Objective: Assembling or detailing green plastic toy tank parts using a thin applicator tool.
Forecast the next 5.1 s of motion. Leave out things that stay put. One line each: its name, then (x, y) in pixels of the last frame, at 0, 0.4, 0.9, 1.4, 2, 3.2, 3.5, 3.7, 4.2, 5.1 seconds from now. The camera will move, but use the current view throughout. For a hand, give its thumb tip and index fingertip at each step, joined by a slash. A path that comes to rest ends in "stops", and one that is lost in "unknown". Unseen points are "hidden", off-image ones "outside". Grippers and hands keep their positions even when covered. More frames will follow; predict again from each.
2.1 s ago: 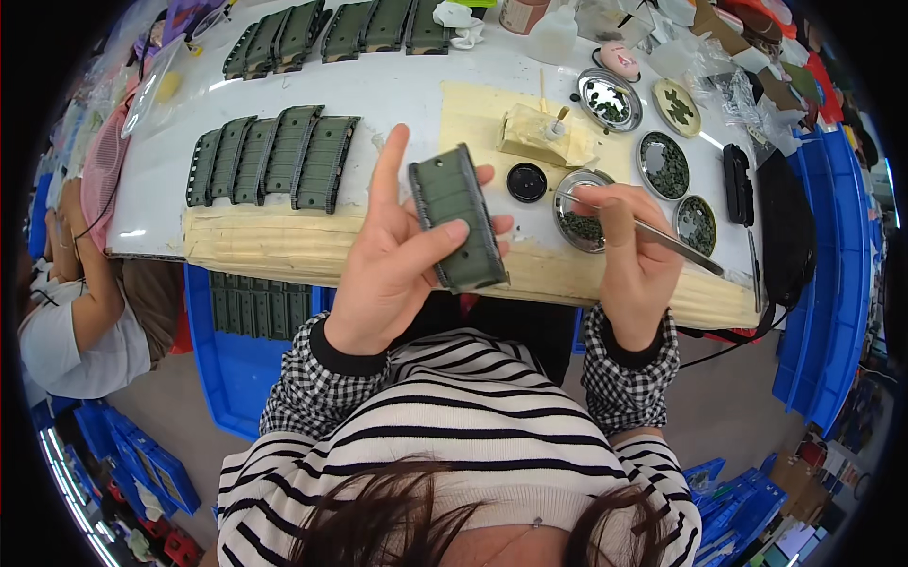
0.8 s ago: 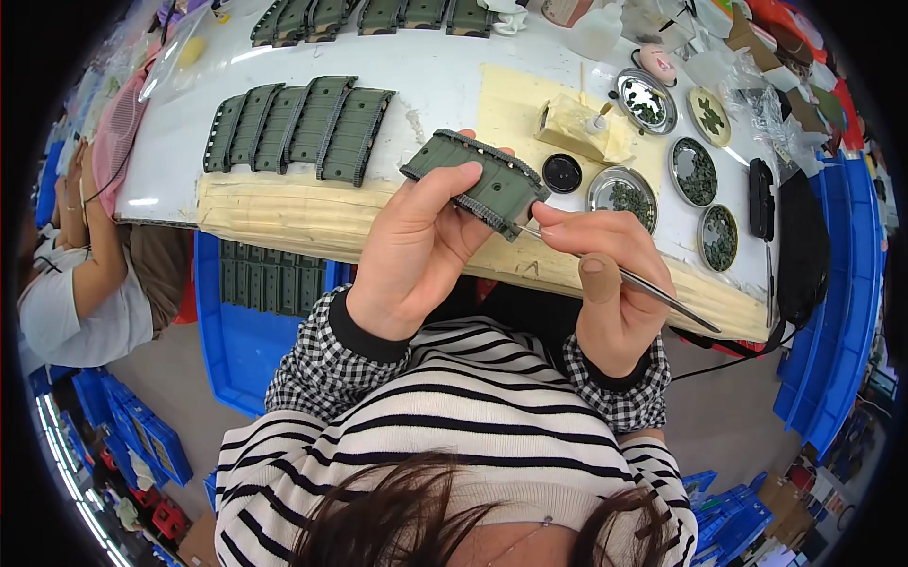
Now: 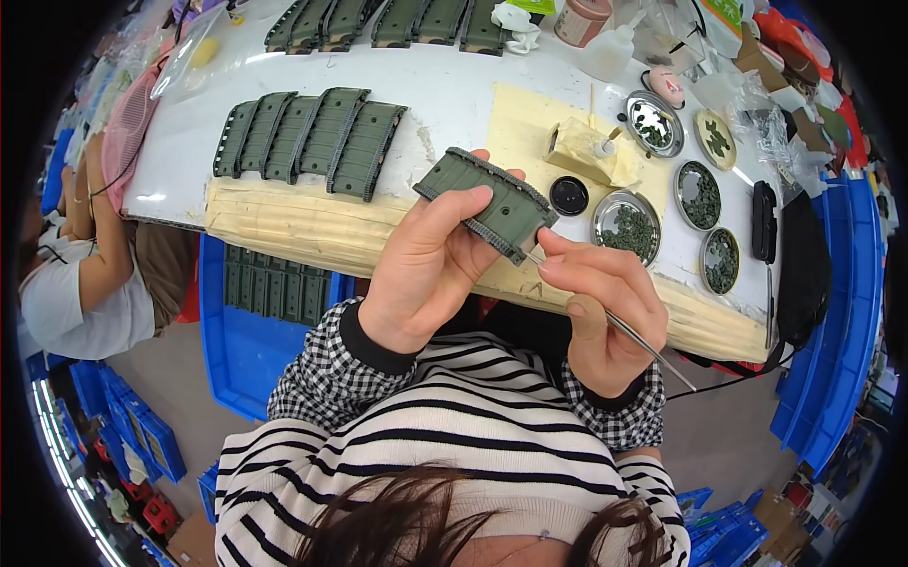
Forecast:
green toy tank hull: (487, 203) (489, 202) (490, 204) (471, 140) (494, 145) (499, 194) (494, 197) (494, 198) (510, 187) (515, 188)
metal tweezers: (617, 322) (612, 334) (612, 333) (679, 300) (653, 311) (622, 356) (616, 363) (609, 367) (623, 355) (654, 342)
left hand: (475, 189)/(489, 158) (475, 188)/(487, 152) (474, 187)/(490, 153) (404, 125)/(496, 134) (420, 128)/(501, 140) (415, 165)/(486, 140) (414, 170)/(475, 140) (411, 176)/(471, 143) (424, 154)/(495, 154) (442, 161)/(493, 110)
right hand: (546, 295)/(549, 263) (542, 306)/(546, 273) (540, 313)/(551, 272) (703, 322)/(654, 249) (642, 308)/(633, 236) (571, 314)/(580, 262) (571, 311)/(574, 267) (571, 311)/(573, 268) (576, 310)/(590, 263) (598, 330)/(624, 253)

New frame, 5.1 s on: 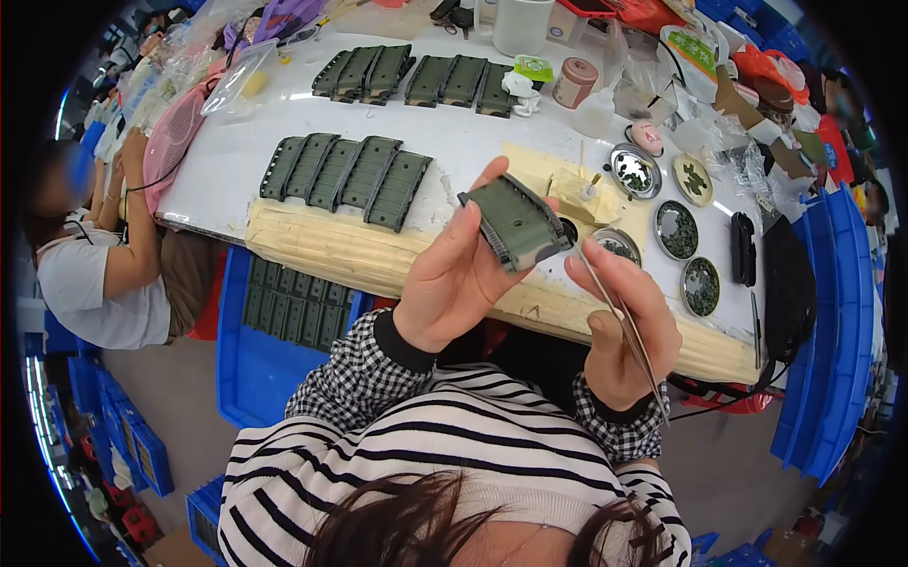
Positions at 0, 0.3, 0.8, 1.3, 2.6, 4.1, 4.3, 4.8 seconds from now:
green toy tank hull: (516, 221) (512, 224) (511, 224) (511, 226) (506, 201) (522, 268) (524, 267) (540, 278)
metal tweezers: (624, 326) (615, 342) (609, 339) (606, 343) (631, 335) (682, 227) (683, 227) (675, 298)
left hand: (462, 196)/(501, 162) (470, 206)/(493, 151) (473, 211)/(493, 152) (475, 217)/(486, 152) (457, 186)/(517, 196) (522, 293)/(533, 247) (524, 293)/(533, 245) (530, 303)/(544, 256)
right hand: (578, 317)/(595, 259) (566, 336)/(580, 279) (559, 324)/(574, 272) (568, 312)/(572, 273) (614, 328)/(608, 269) (665, 224)/(671, 227) (667, 229)/(674, 229) (628, 263)/(624, 246)

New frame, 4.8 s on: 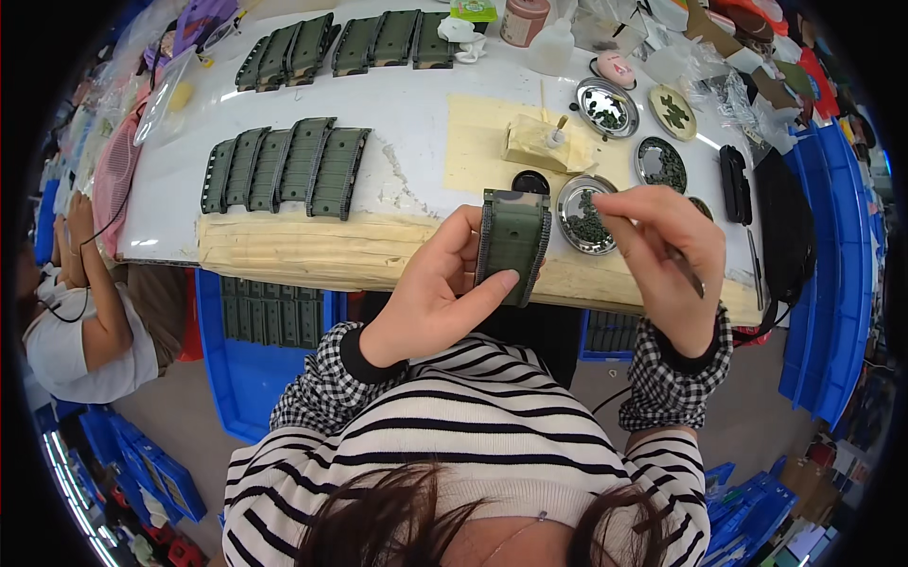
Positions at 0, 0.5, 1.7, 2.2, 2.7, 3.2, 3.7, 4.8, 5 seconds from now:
green toy tank hull: (512, 245) (521, 250) (523, 259) (515, 247) (525, 259) (520, 246) (512, 232) (515, 257) (519, 254)
metal tweezers: (672, 257) (637, 286) (579, 328) (727, 247) (704, 218) (704, 227) (595, 313) (595, 295) (591, 297)
left hand: (504, 275)/(513, 219) (504, 284)/(514, 236) (522, 289)/(519, 239) (519, 271)/(523, 220) (520, 283)/(520, 207) (526, 276)/(544, 259) (519, 260)/(524, 270) (511, 276)/(513, 187) (508, 277)/(525, 191)
right hand: (613, 218)/(607, 200) (586, 223)/(582, 202) (578, 260)/(565, 214) (710, 235)/(716, 230) (693, 215)/(698, 210) (699, 227)/(701, 221) (536, 272)/(541, 253) (552, 221)/(561, 205) (551, 222)/(559, 206)

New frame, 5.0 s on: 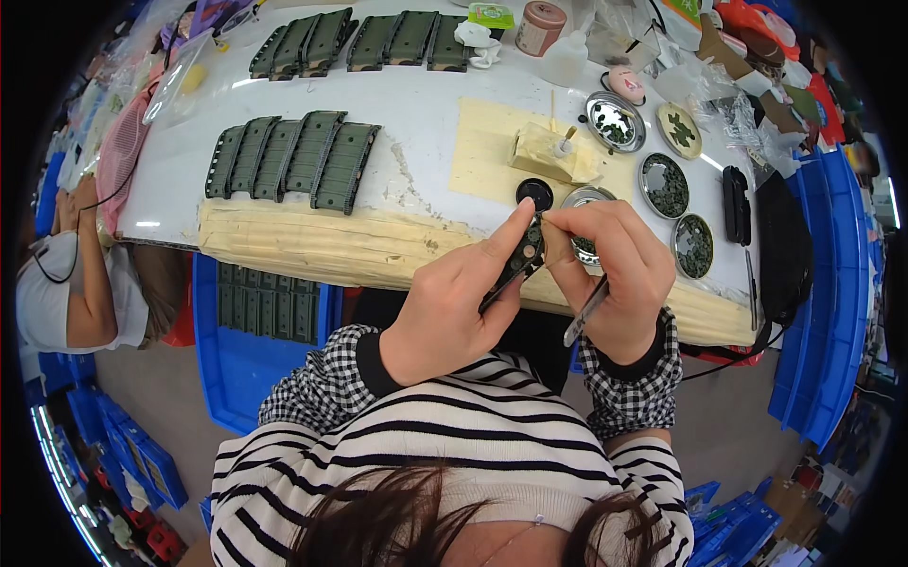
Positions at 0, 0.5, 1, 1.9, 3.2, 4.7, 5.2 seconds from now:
green toy tank hull: (519, 259) (527, 255) (498, 237) (493, 267) (479, 299) (482, 246) (473, 238)
metal tweezers: (589, 306) (568, 332) (635, 187) (661, 236) (630, 282) (625, 189) (694, 252)
thin applicator with wooden handle: (569, 135) (569, 135) (569, 135) (575, 177) (566, 133) (566, 133) (589, 172)
left hand: (507, 282)/(530, 198) (501, 283)/(531, 203) (499, 234)/(501, 192) (483, 214)/(534, 205) (487, 243)/(527, 262) (449, 194)/(501, 178) (487, 254)/(502, 190)
right hand: (553, 229)/(562, 215) (552, 253)/(552, 224) (606, 165)/(610, 131) (596, 174)/(585, 165) (541, 263)/(547, 240) (596, 153)/(599, 138) (618, 162)/(620, 152)

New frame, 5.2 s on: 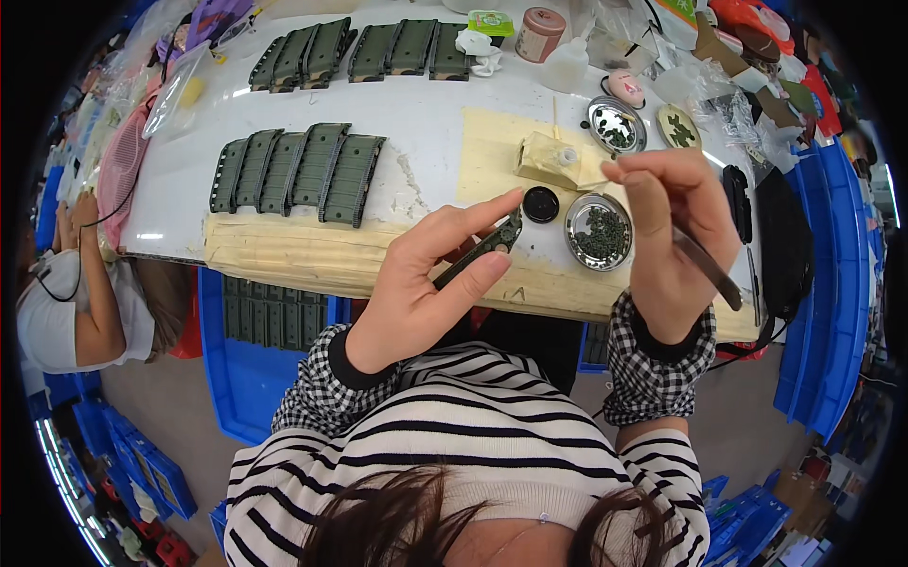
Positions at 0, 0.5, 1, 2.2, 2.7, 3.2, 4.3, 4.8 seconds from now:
green toy tank hull: (482, 248) (488, 263) (485, 255) (398, 167) (351, 168) stops
metal tweezers: (698, 258) (658, 246) hidden (684, 307) (691, 322) (649, 98) (682, 246) (677, 232)
green toy tank hull: (326, 51) (326, 51) (326, 51) (326, 51) (326, 51) (327, 11) (428, 173) (416, 196)
translucent glue bottle: (566, 67) (566, 67) (566, 67) (566, 67) (566, 67) (566, 67) (672, 191) (678, 177)
thin applicator with wooden handle: (596, 183) (563, 205) (593, 155) (570, 143) stops
left hand: (497, 264)/(510, 200) (516, 273)/(527, 209) (502, 268)/(516, 203) (419, 183)/(397, 142) (330, 46)/(303, 66) (345, 20)/(318, 30) (432, 160)/(431, 121) (415, 184)/(418, 149)
right hand: (623, 172)/(626, 161) (579, 195)/(569, 188) (617, 145)/(618, 141) (654, 263)/(653, 256) (666, 274)/(657, 270) (611, 91)/(623, 74) (673, 219)/(670, 173) (690, 212)/(671, 158)

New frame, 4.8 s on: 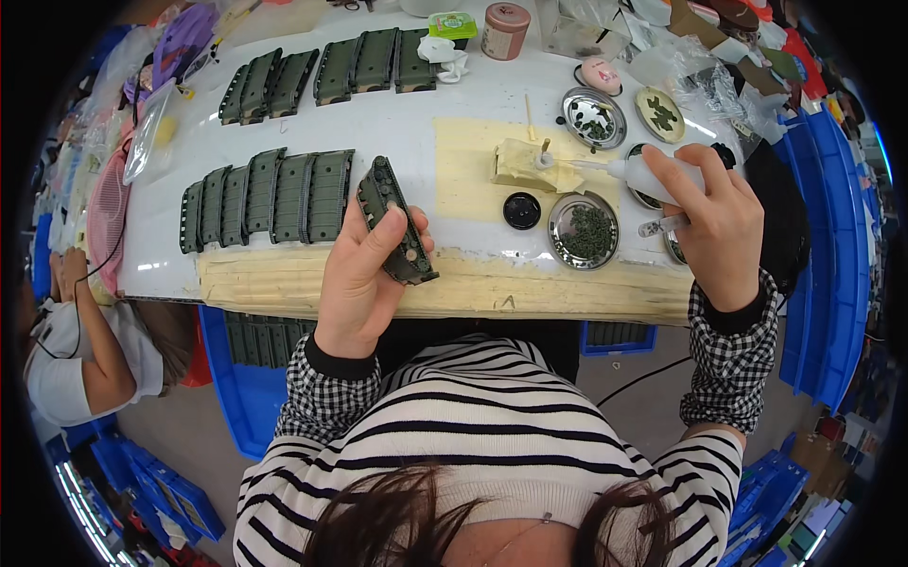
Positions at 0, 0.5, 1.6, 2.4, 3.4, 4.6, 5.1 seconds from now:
metal tweezers: (664, 224) (669, 229) (639, 264) (680, 121) (650, 251) (582, 332) (612, 289)
green toy tank hull: (394, 221) (397, 223) (408, 220) (414, 224) (472, 243) (498, 253) (503, 264)
translucent glue bottle: (658, 174) (661, 180) (625, 221) (628, 99) (543, 58) stops
left hand: (391, 210)/(392, 169) (387, 207)/(398, 173) (388, 205)/(407, 191) (416, 213)/(432, 185) (484, 240)/(498, 208) (502, 232)/(514, 252) (491, 226)/(520, 250)
right hand: (677, 200)/(652, 150) (676, 204)/(655, 157) (648, 237)/(620, 197) (624, 118)/(623, 87) (619, 231)/(619, 208) (527, 316)/(529, 271) (557, 277)/(548, 249)

